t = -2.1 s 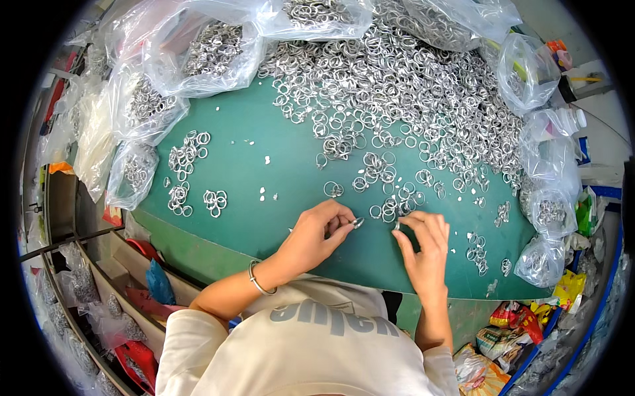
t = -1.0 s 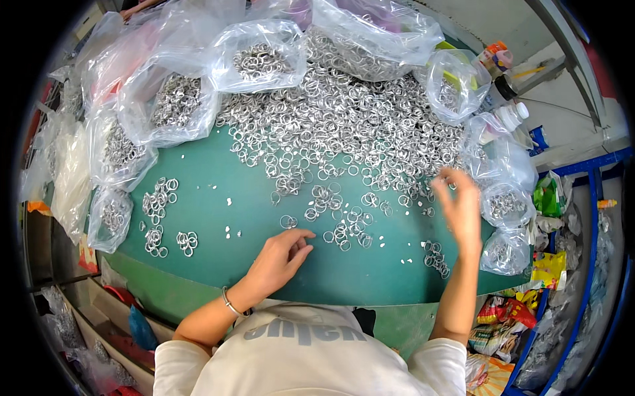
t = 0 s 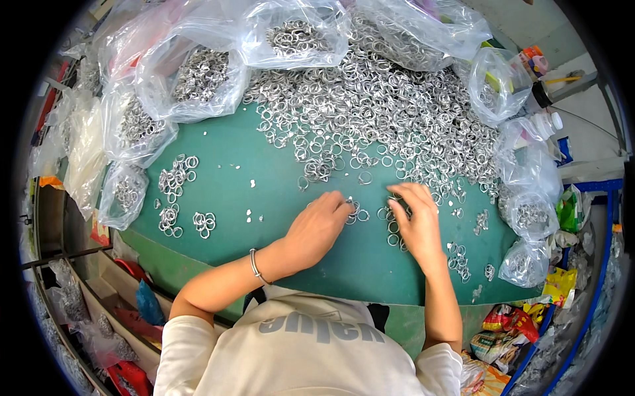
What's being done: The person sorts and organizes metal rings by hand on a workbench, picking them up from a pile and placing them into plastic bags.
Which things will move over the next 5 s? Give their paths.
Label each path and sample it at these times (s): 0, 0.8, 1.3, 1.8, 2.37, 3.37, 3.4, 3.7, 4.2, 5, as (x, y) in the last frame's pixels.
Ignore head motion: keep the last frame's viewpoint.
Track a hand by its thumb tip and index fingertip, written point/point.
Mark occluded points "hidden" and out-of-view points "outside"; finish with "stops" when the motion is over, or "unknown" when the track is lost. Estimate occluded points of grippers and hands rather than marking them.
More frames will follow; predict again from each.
small bunch of silver rings: hidden (346, 205) (343, 221) (339, 237) hidden (319, 218) (318, 216) (314, 208) (312, 223) (324, 223)
silver ring: hidden hidden hidden hidden hidden hidden hidden (368, 192) (353, 206) (530, 167)
left hand: (342, 222)/(350, 206) (343, 213)/(347, 201) (341, 235)/(343, 221) (346, 217)/(361, 218) (337, 222)/(347, 227) (320, 222)/(332, 207) (319, 221)/(330, 207) (314, 212)/(320, 197) (316, 228)/(323, 220) (325, 229)/(336, 217)
right hand: (392, 203)/(393, 189) (405, 212)/(413, 207) (417, 210)/(420, 209) (355, 234)/(356, 227) (342, 236)/(345, 229) (387, 219)/(387, 203) (378, 217)/(378, 201) (377, 200)/(379, 193) (357, 208)/(358, 201) (525, 166)/(528, 163)

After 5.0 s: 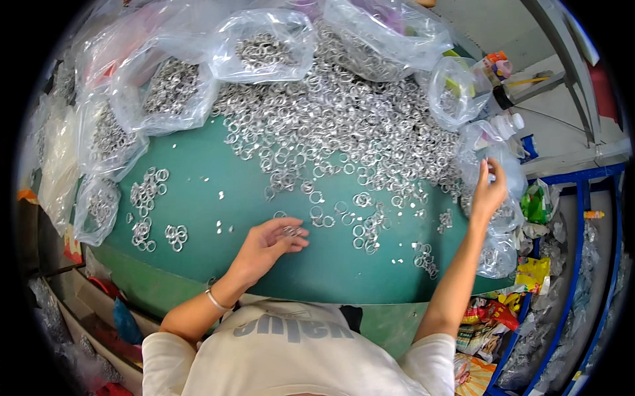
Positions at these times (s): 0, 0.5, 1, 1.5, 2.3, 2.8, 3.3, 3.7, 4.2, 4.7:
silver ring: hidden (327, 221) (335, 235) (333, 228) (360, 243) (415, 259) hidden hidden hidden hidden
left hand: (291, 238)/(301, 226) (291, 238)/(298, 230) (282, 234)/(287, 224) (277, 227)/(278, 208) (275, 223)/(288, 213) (393, 270)/(404, 265) (402, 249)/(410, 239) (395, 256)/(404, 246) (392, 236)/(403, 229) (401, 279)/(415, 268)
right hand: (483, 165)/(487, 162) (330, 238)/(330, 223) (340, 234)/(340, 228) (336, 232)/(336, 226) (362, 243)/(365, 240) (420, 259)/(423, 255) (407, 259)/(417, 244) (401, 266)/(413, 252) (404, 268)/(414, 258) (427, 272)/(439, 253)

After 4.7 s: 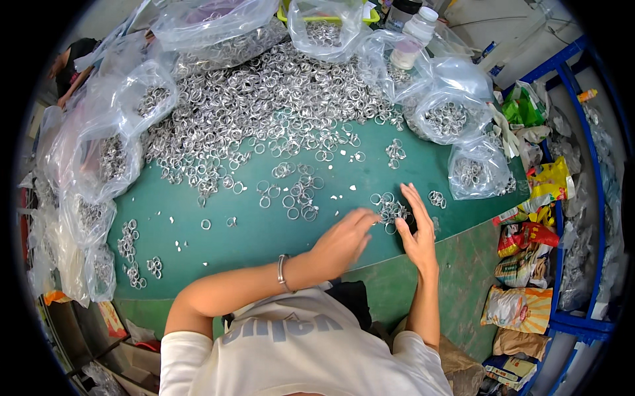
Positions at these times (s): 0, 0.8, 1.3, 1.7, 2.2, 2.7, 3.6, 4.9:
bunch of silver rings: (391, 212) (359, 242) (347, 264) (347, 283) (301, 293) (280, 253) (264, 253) hidden
few silver rings: hidden hidden hidden hidden hidden hidden (320, 214) (332, 184)
left hand: (367, 236)/(378, 217) (357, 251)/(385, 260) (350, 251)/(365, 256) (360, 260)/(367, 270) (336, 268)/(340, 282) (299, 219)/(318, 228) (286, 227)/(302, 236) (295, 206)/(295, 197)
right hand: (396, 217)/(403, 190) (358, 251)/(355, 234) (345, 278)/(340, 268) (361, 287)/(356, 287) (319, 215)/(322, 198) (314, 236)/(313, 221) (322, 212)/(325, 206) (336, 187)/(334, 184)

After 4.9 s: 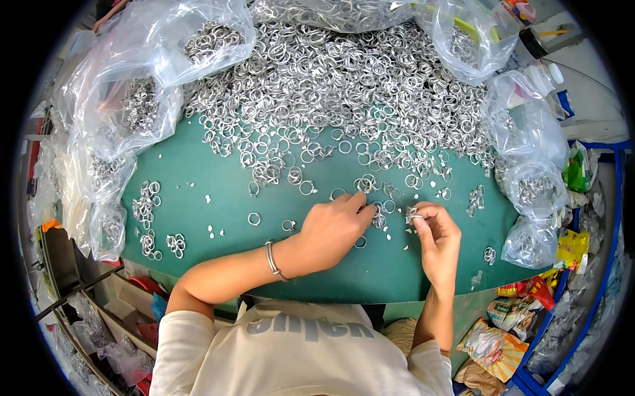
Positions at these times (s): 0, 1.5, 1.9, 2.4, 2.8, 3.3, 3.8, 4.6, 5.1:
bunch of silver rings: hidden (328, 205) (339, 192) (348, 180) (338, 176) (326, 171) (316, 184) (295, 212) (298, 220)
few silver rings: (412, 215) hidden (436, 199) hidden hidden hidden hidden (415, 196) (364, 199)
left hand: (364, 223)/(367, 214) (353, 180)/(364, 187) (361, 193)/(364, 177) (358, 185)/(359, 177) (357, 196)/(358, 185) (345, 176)/(345, 170) (333, 199)/(337, 191) (296, 187)/(308, 201) (314, 187)/(309, 217)
right hand: (414, 220)/(414, 216) (392, 195)/(396, 185) (439, 179)/(443, 201) (384, 196)/(388, 181) (414, 174)/(408, 196) (374, 195)/(372, 174) (392, 187)/(394, 183) (423, 166)/(406, 182) (363, 203)/(361, 193)

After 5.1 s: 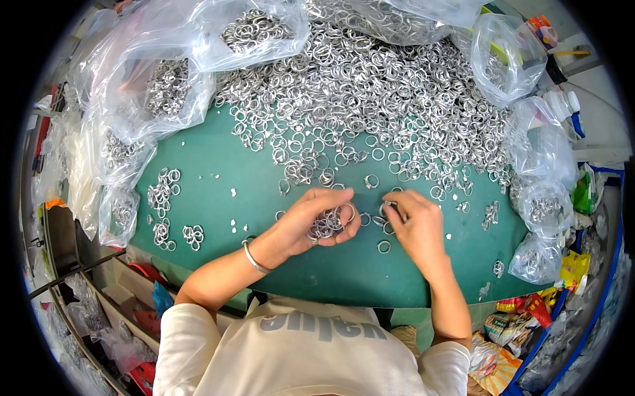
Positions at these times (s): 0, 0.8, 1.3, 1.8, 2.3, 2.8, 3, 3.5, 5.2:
bunch of silver rings: (328, 222) (367, 232) (370, 220) (295, 109) hidden hidden hidden hidden hidden
silver ring: hidden hidden hidden hidden hidden hidden (375, 176) (422, 211) (455, 259)
left hand: (347, 190)/(340, 220) (359, 197)/(380, 200) (364, 185)/(386, 190) (292, 73)/(310, 69) outside (309, 192)/(316, 176) (306, 227)/(309, 212) (314, 183)/(324, 159) (385, 175)/(397, 159)
right hand: (387, 209)/(387, 200) (405, 237)/(387, 221) (424, 244)/(427, 218) (397, 214)/(396, 210) (398, 212)/(394, 211) (394, 214)/(398, 203) (377, 180)/(382, 174) (419, 216)/(424, 213) (462, 252)/(467, 247)

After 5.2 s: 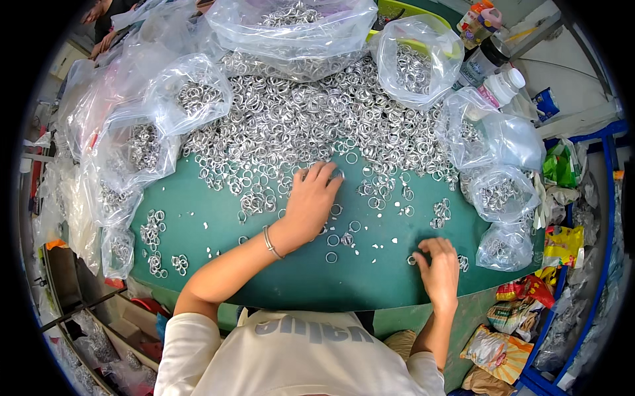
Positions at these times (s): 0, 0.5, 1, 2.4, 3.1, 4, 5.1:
left hand: (332, 193)/(339, 178) (305, 199)/(311, 181) (289, 199)/(295, 189) (337, 288)/(342, 274) (360, 279)/(373, 265) (216, 269)/(211, 266) (344, 240)/(351, 229)
right hand: (418, 253)/(422, 247) (386, 214)/(385, 201) (351, 193)/(353, 178) (387, 235)/(387, 232) (387, 242)/(384, 238) (379, 249)/(381, 242) (382, 247)/(378, 249)

